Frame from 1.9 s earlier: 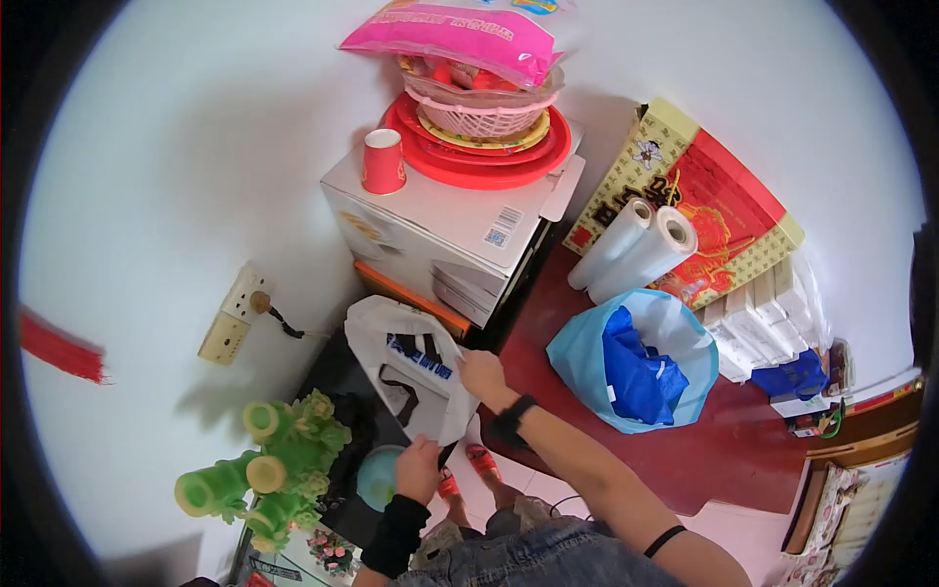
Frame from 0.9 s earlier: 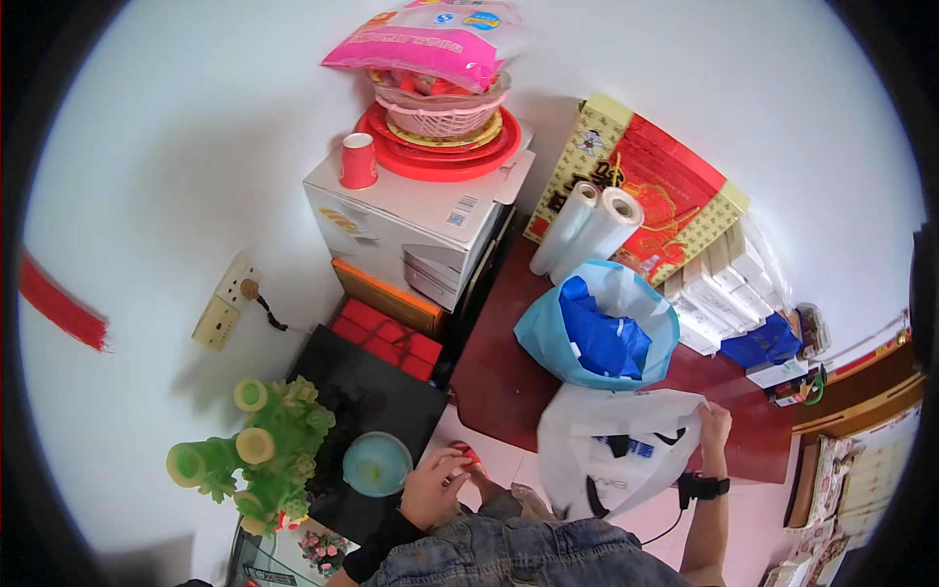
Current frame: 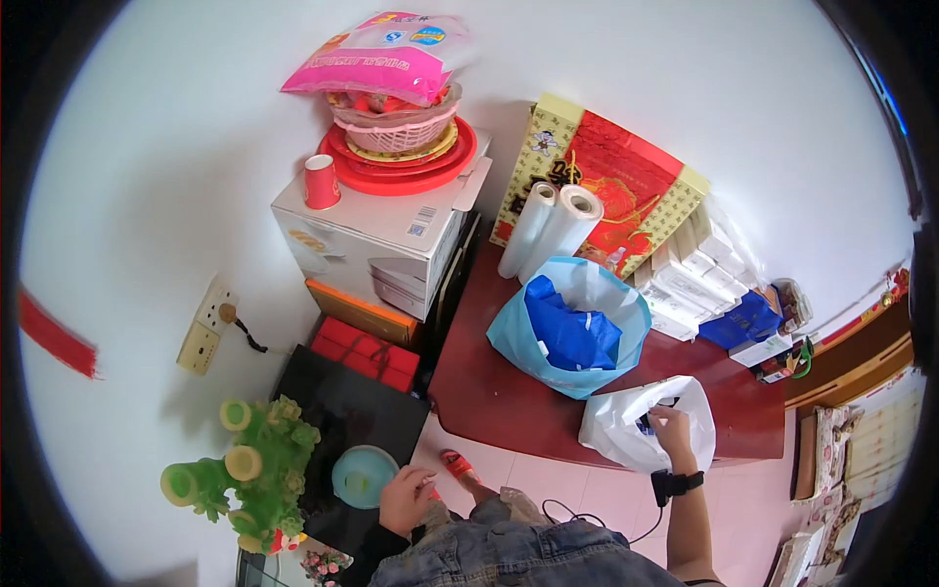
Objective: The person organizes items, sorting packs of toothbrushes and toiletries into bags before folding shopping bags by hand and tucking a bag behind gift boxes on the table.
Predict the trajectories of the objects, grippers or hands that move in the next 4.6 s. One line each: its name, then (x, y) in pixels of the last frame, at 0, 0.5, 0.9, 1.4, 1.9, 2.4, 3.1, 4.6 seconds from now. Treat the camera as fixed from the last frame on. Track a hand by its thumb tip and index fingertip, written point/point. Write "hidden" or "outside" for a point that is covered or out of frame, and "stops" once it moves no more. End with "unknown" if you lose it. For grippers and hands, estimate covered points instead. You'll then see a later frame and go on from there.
white tote bag with black handles: (648, 426) (656, 424) (686, 409) stops
dark blue shopping bag: (569, 327) (569, 327) (569, 327) (682, 273) (729, 345) (667, 339) stops
toothbrush pack: hidden hidden hidden (604, 317) (604, 317) (599, 297) hidden (585, 322)
left hand: (434, 484)/(434, 475) (421, 487)/(422, 477) (435, 459)/(436, 449) (571, 389)/(571, 359) (568, 390)/(572, 371) (554, 403)/(566, 381) (559, 395)/(569, 374) (547, 389)/(550, 379)
right hand: (653, 416)/(655, 409) (620, 410)/(621, 403) (597, 345)/(607, 327) (735, 306)/(743, 293) (716, 342)/(727, 323) (603, 320)/(607, 312) (597, 334)/(596, 319) (596, 380)/(595, 383)

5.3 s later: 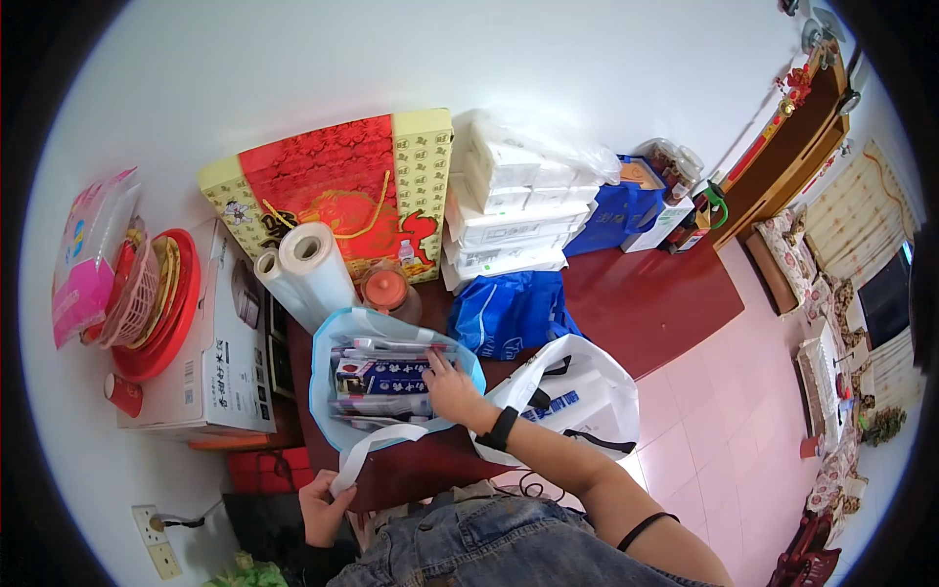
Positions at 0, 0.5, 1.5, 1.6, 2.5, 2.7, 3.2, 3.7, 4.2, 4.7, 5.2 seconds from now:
light blue tote bag: (393, 382) (384, 389) (378, 390) (378, 389) (372, 388) (368, 389) (375, 382) (375, 382) (383, 377) (396, 373) (396, 373)
blue toothpaste box: (384, 377) (384, 379) (362, 364) (365, 370) (359, 408) stops
toothbrush pack: hidden hidden hidden hidden (382, 408) (380, 386) (390, 431) (339, 419) (289, 423) (293, 430) (297, 425)
left hand: (355, 490)/(351, 485) (361, 498)/(360, 490) (367, 506)/(369, 496) (367, 506)/(370, 497) (365, 511)/(370, 503) (363, 510)/(369, 502) (318, 468)/(309, 442) (329, 492)/(319, 464) (305, 487)/(299, 465) (308, 493)/(301, 471) (315, 493)/(304, 470)
right hand: (428, 388)/(428, 372) (429, 400)/(427, 364) (427, 380)/(419, 342) (427, 388)/(418, 350) (425, 400)/(429, 397) (422, 371)/(422, 365) (444, 387)/(439, 383) (406, 364)/(410, 366) (417, 420)/(417, 417) (419, 422)/(425, 418) (425, 415)/(431, 415)

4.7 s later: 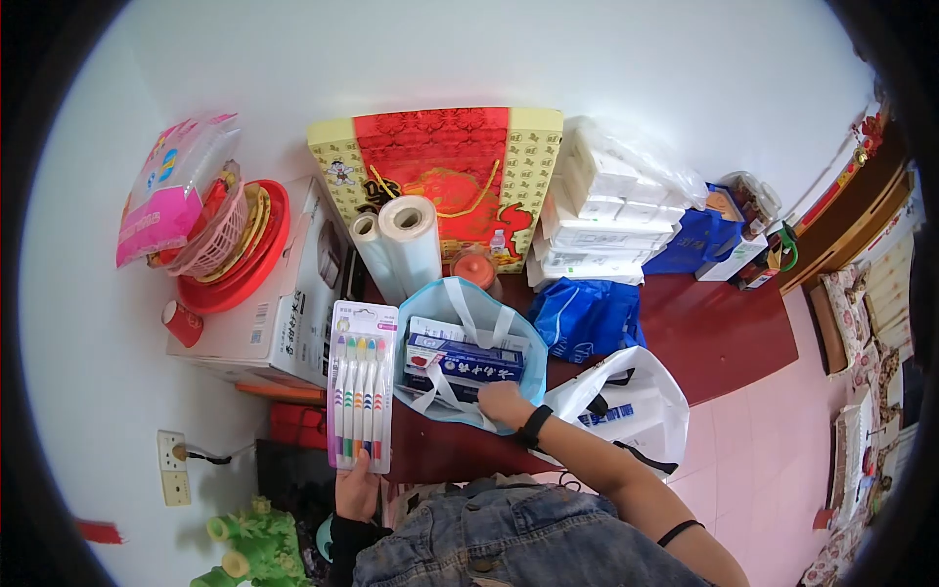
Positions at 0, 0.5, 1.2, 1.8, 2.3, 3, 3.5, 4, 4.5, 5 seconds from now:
light blue tote bag: (469, 355) (469, 355) (476, 344) (523, 364) (518, 365) (519, 370) (516, 375) (525, 365) stops
toothbrush pack: (361, 387) (365, 383) (357, 375) (401, 389) (412, 390) stops
toothbrush pack: hidden hidden hidden hidden hidden (511, 401) (547, 341) (495, 388) (494, 393) (499, 397)
left hand: (361, 449)/(358, 428) (367, 452)/(361, 428) (362, 440)/(357, 420) (391, 424)/(400, 419) (497, 434)/(494, 403) (495, 454)/(495, 449) (493, 441)/(495, 426) (463, 453)/(468, 421) (454, 464)/(454, 438) (461, 464)/(460, 438)
right hand: (481, 404)/(487, 402) (489, 399)/(494, 400) (526, 397)/(525, 398) (541, 432)/(539, 430) (519, 463)/(505, 460) (525, 409)/(533, 403) (576, 345)/(567, 349) (538, 396)/(526, 384) (541, 378)/(534, 351) (541, 386)/(541, 348)

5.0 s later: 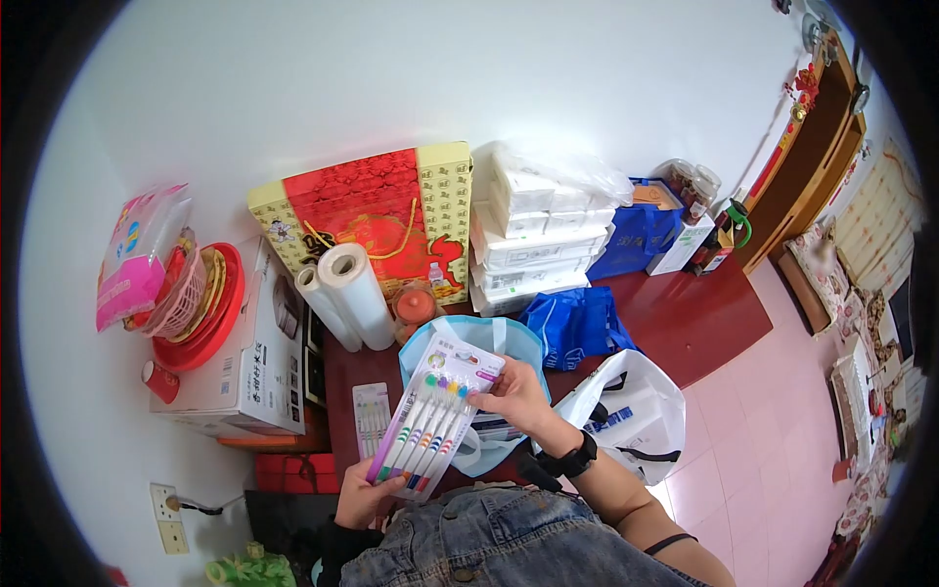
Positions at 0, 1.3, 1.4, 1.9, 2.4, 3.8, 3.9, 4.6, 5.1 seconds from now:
blue toothpaste box: (440, 391) (440, 391) (440, 391) (440, 391) (440, 391) (461, 392) (461, 392) (559, 304) (568, 377)
toothbrush pack: (436, 415) (422, 420) (411, 418) (378, 442) (383, 430) (388, 414) (388, 414) hidden hidden
toothbrush pack: hidden hidden hidden hidden (456, 406) (380, 442) stops
left hand: (408, 481)/(407, 458) (397, 484)/(399, 465) (394, 484)/(393, 464) (373, 470)/(358, 457) (378, 472)/(364, 455) (379, 464)/(364, 448) (380, 467)/(362, 450) (386, 456)/(379, 436) (388, 460)/(386, 448)
right hand: (466, 399)/(463, 364) (465, 367)/(450, 372) (465, 365)/(447, 369) (495, 435)/(499, 433) (499, 397)/(506, 395) (493, 393)/(484, 378) (492, 391)/(484, 374) (572, 327)/(569, 316) (568, 387)/(574, 388)

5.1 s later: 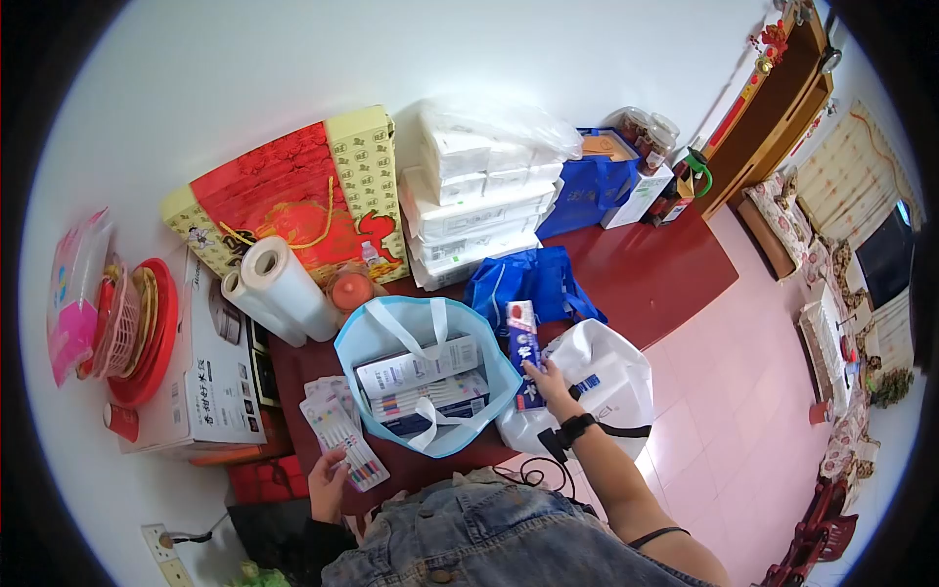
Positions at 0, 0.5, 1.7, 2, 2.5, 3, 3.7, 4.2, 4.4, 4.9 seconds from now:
blue toothpaste box: (524, 352) (525, 323) (515, 320) stops
toothbrush pack: (418, 367) (418, 367) (347, 442) (289, 447) (324, 438) (315, 445) (325, 440) (285, 436) stops
toothbrush pack: hidden hidden hidden (394, 407) (421, 373) (411, 368) (409, 348) (299, 472) (266, 456) (327, 448)
left hand: (345, 466)/(342, 452) (338, 478)/(333, 467) (300, 453)/(349, 445) (305, 487)/(297, 462) (356, 474)/(334, 459) (358, 468)/(326, 445) (349, 481)/(325, 456) (326, 467)/(338, 448) (308, 476)/(298, 449) (356, 477)/(336, 459)
right hand: (525, 361)/(533, 360) (524, 327)/(539, 323) (381, 441)/(362, 439) (406, 387)/(402, 381) (437, 398)/(442, 395) (443, 382)/(446, 370) (448, 358)/(450, 349) (388, 417)/(355, 411) (380, 390)/(361, 377) (439, 372)/(429, 358)

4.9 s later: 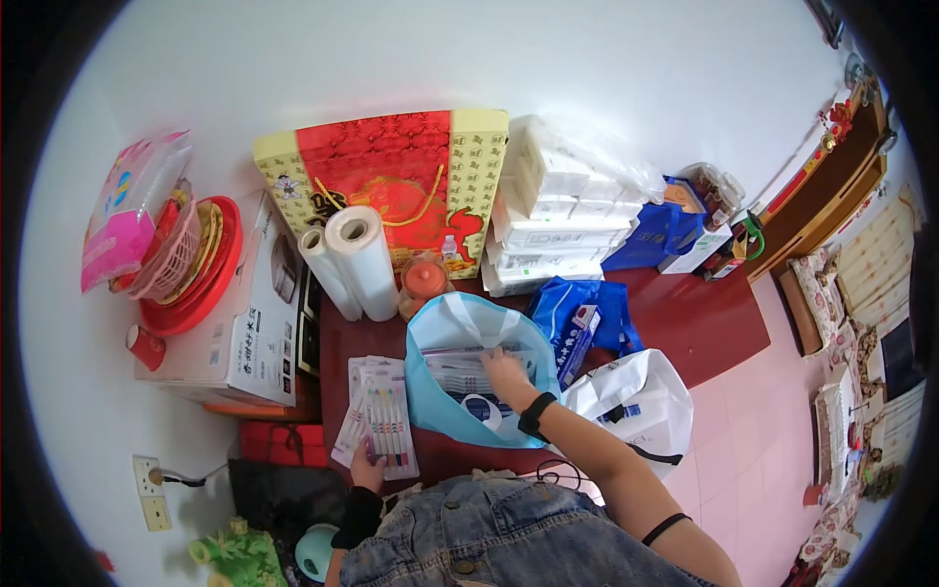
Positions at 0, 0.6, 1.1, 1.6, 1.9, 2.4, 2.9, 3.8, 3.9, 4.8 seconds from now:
toothbrush pack: (387, 423) (402, 416) (400, 454) (400, 454) (400, 454) (400, 454) (400, 454) hidden hidden hidden
toothbrush pack: (469, 368) (470, 357) (487, 336) (451, 355) (409, 375) (428, 347) (384, 367) (364, 387) (367, 386) (376, 382)
toothbrush pack: hidden hidden (491, 343) (439, 365) (367, 383) (358, 387) (357, 385) (337, 405) (338, 403) (356, 383)
toothbrush pack: hidden hidden (473, 379) (473, 379) (473, 379) (473, 379) (473, 379) (461, 369) (460, 367) (406, 405)
left hand: (382, 459)/(366, 438) (392, 463)/(344, 434) (386, 458)/(356, 430) (398, 430)/(395, 409) (384, 408)/(387, 388) (350, 411)/(352, 396) (386, 420)/(377, 394) (364, 435)/(349, 411) (364, 433)/(350, 410) (381, 424)/(385, 400)
right hand: (495, 374)/(488, 359) (512, 366)/(514, 348) (522, 358)/(527, 347) (497, 383)/(492, 377) (444, 412)/(442, 405) (469, 386)/(458, 373) (412, 426)/(412, 412) (483, 358)/(480, 354) (486, 363)/(480, 360) (447, 393)/(431, 389)

